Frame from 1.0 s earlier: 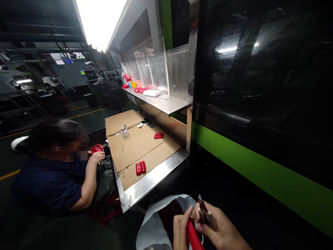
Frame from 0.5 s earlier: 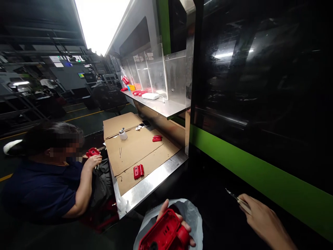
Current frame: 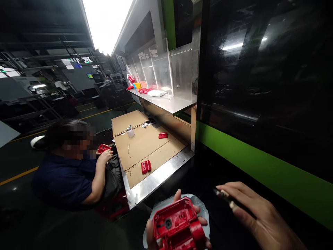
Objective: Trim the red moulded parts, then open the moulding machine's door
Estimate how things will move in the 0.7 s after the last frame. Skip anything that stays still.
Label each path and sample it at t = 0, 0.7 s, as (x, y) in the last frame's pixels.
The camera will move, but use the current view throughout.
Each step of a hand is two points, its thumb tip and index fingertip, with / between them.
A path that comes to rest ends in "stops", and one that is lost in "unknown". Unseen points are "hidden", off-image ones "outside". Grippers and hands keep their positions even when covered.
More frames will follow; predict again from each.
red moulded plastic housing: (178, 226) (174, 237)
cutting pliers with cream handles: (226, 198) (176, 223)
left hand: (151, 216)/(180, 193) (163, 214)/(170, 215)
right hand: (232, 209)/(219, 190) (179, 227)/(181, 218)

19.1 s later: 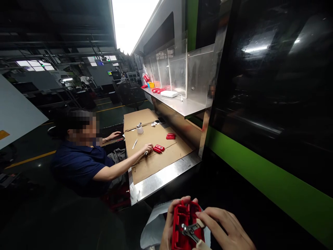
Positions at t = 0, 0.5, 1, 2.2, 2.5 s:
red moulded plastic housing: (186, 225) (183, 229) (180, 234) (182, 244) (182, 247)
cutting pliers with cream handles: hidden hidden (213, 240) outside outside

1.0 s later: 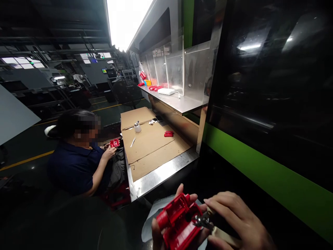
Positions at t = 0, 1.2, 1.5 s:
red moulded plastic housing: (180, 222) (181, 231) (182, 233)
cutting pliers with cream handles: (210, 224) outside (188, 249)
right hand: (213, 233)/(209, 204) outside/(188, 226) outside/(187, 228)

